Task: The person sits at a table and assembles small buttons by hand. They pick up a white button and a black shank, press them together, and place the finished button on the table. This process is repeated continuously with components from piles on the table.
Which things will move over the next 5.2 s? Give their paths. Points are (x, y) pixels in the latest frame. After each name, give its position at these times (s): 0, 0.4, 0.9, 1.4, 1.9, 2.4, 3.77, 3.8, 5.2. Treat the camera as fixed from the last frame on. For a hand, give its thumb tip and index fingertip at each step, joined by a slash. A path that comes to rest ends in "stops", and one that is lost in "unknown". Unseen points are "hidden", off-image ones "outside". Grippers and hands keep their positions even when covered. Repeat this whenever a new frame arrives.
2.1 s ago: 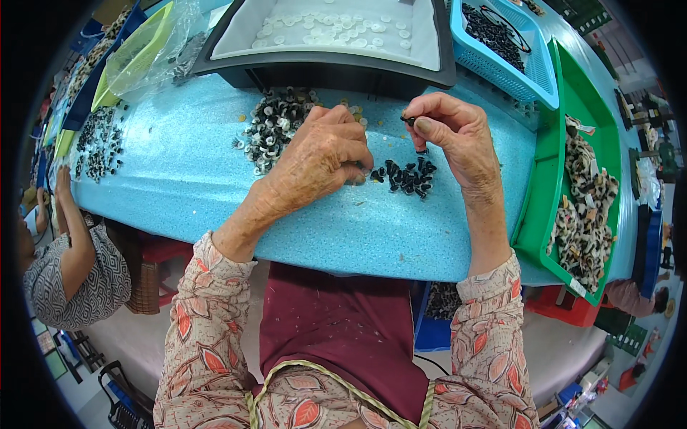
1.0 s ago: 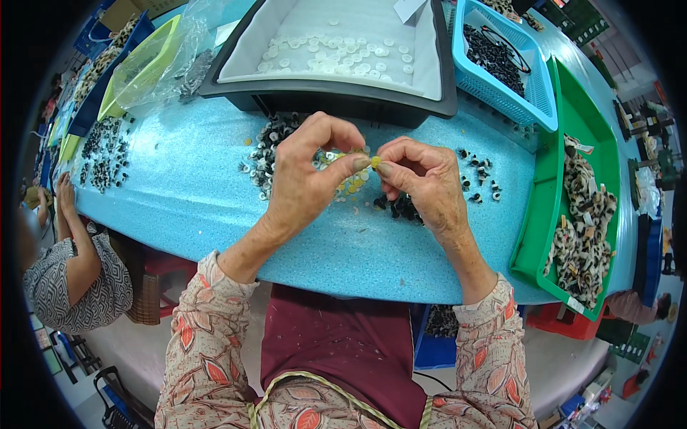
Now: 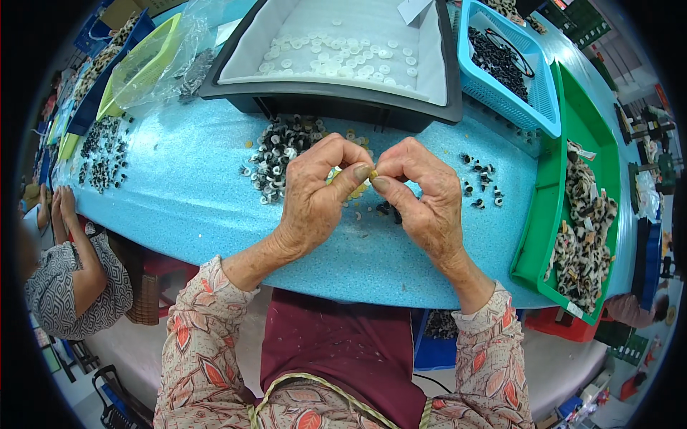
small yellow disc: (374, 175) (382, 172) (377, 173) (372, 171) (376, 167) (374, 165) (371, 158) (371, 158) hidden
left hand: (373, 170)/(362, 168) (374, 172)/(373, 165) (371, 174)/(369, 166) (358, 149)/(355, 160) (367, 174)/(369, 159) (362, 168)/(368, 157) (362, 158)/(366, 157) (362, 157)/(366, 157) (326, 198)/(330, 188)
right hand: (379, 181)/(383, 179) (382, 175)/(383, 176) (379, 178)/(382, 177) (380, 176)/(385, 177) (379, 170)/(380, 171) (377, 169)/(379, 171) (380, 172)/(376, 149) (380, 172)/(376, 150) (388, 179)/(381, 166)

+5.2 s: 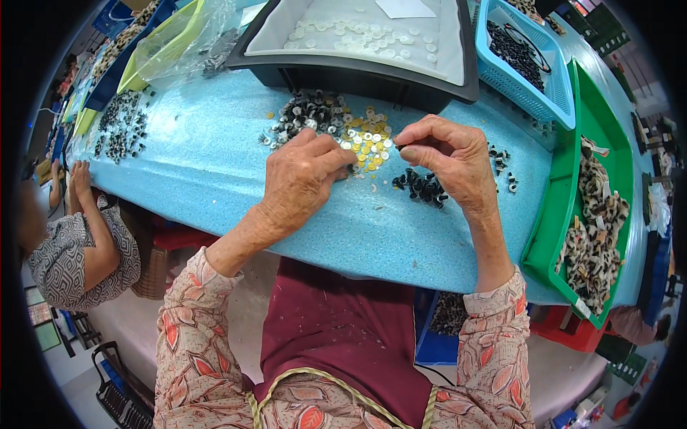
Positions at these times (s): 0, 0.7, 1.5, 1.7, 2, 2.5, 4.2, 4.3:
black shank: (398, 147) (396, 151) (394, 139) (390, 140) (426, 116) hidden hidden hidden
small white button: hidden (386, 150) (382, 136) (379, 137) hidden hidden hidden hidden
left hand: (343, 170)/(347, 160) (375, 143)/(382, 138) (366, 125)/(361, 94) (362, 123)/(359, 95) (363, 122)/(359, 95) (355, 111)/(355, 93) (307, 157)/(308, 147) (313, 146)/(317, 137)
right hand: (405, 153)/(399, 140) (399, 158)/(396, 143) (396, 144)/(392, 133) (393, 142)/(390, 138) (424, 125)/(420, 118) (487, 192)/(487, 181) (380, 138)/(375, 132) (390, 138)/(386, 129)

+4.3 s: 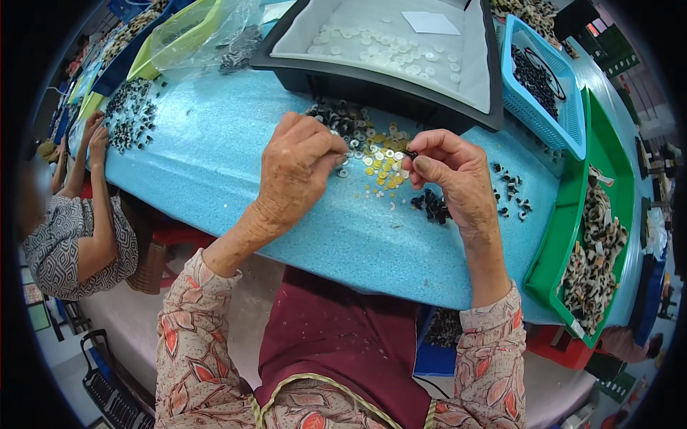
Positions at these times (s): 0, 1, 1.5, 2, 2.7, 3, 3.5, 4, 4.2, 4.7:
black shank: (410, 153) (425, 149) (425, 150) (424, 151) (418, 148) (422, 147) (427, 141) (426, 140) (424, 141) (415, 149)
left hand: (334, 158)/(339, 149) (393, 133)/(394, 133) (398, 136)/(398, 136) (400, 139)/(400, 140) (406, 139)/(408, 144) (402, 137)/(406, 138) (385, 145)/(388, 139) (392, 157)/(395, 148) (398, 148)/(401, 143) (403, 142)/(406, 139)
right hand: (415, 159)/(411, 149) (432, 149)/(425, 140) (431, 150)/(427, 141) (430, 151)/(424, 142) (423, 151)/(423, 145) (427, 149)/(427, 143) (430, 144)/(432, 140) (428, 146)/(431, 142) (427, 147)/(430, 142) (417, 159)/(421, 153)

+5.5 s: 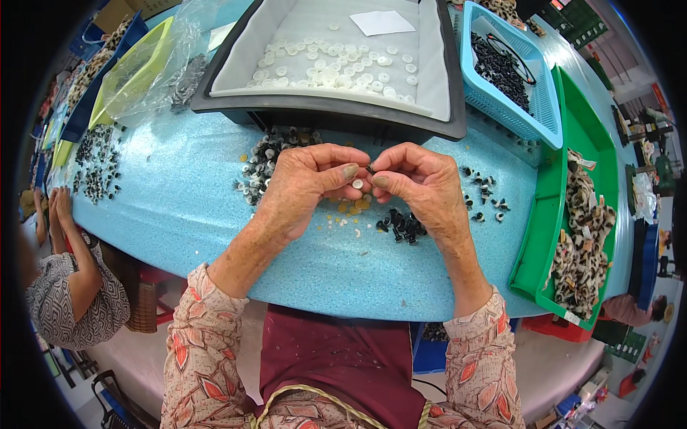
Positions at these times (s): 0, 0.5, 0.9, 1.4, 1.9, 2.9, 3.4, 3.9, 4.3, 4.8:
black shank: (371, 169) (365, 178) (362, 180) (362, 181) (362, 184) (362, 191) (372, 178) stops
small white button: (357, 183) (356, 181) (356, 181) (356, 182) (358, 170) (364, 174) (367, 176) (369, 169) stops
left hand: (357, 168)/(363, 156) (349, 165)/(345, 137) (357, 171)/(351, 139) (359, 174)/(352, 140) (356, 175)/(351, 153) (368, 205)/(352, 188) (365, 182)/(366, 173) (364, 166)/(373, 177) (363, 166)/(366, 174) (363, 172)/(364, 172)
right hand: (377, 177)/(375, 169) (369, 186)/(372, 181) (367, 186)/(368, 182) (366, 187)/(368, 183) (368, 189)/(372, 186) (369, 194)/(366, 184) (378, 182)/(375, 174) stops

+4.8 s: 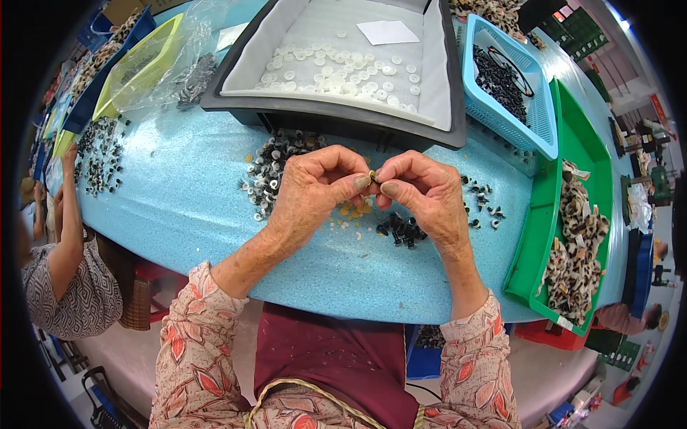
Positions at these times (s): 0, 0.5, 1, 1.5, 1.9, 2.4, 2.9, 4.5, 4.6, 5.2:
small white button: (372, 175) (369, 179) (377, 173) (372, 184) (368, 193) (368, 188) (368, 184) (368, 178) stops
left hand: (365, 177)/(367, 176) (365, 175)/(366, 178) (365, 168)/(365, 167) (367, 180)/(371, 180) (364, 177)/(366, 180) (364, 175)/(369, 172) (357, 165)/(370, 171) stops

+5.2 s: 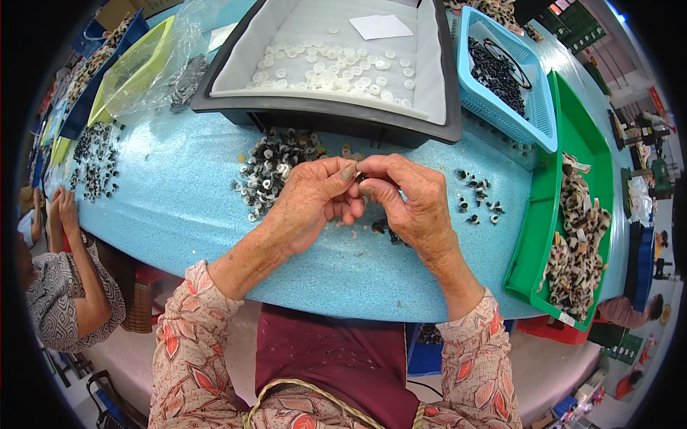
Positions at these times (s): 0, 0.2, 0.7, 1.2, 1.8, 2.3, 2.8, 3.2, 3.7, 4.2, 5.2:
black shank: (361, 177) (366, 172) (359, 172) (352, 173) (363, 170) (372, 167) (385, 159) (378, 160) (378, 160) (373, 165) (379, 160)
left hand: (353, 165)/(363, 181) (353, 166)/(365, 172) (349, 176)/(352, 171) (343, 167)/(347, 172) (347, 179)/(340, 182) (356, 186)/(365, 163) (340, 161)/(340, 151) (345, 173)/(348, 160) (334, 154)/(334, 149) (346, 177)/(350, 171) (327, 166)/(327, 159)
right hand: (365, 180)/(366, 168) (373, 176)/(371, 172) (365, 174)/(361, 172) (361, 177)/(360, 172) (362, 184)/(356, 175) (383, 167)/(380, 164) (393, 160)/(388, 154) (385, 160)/(382, 156) stops

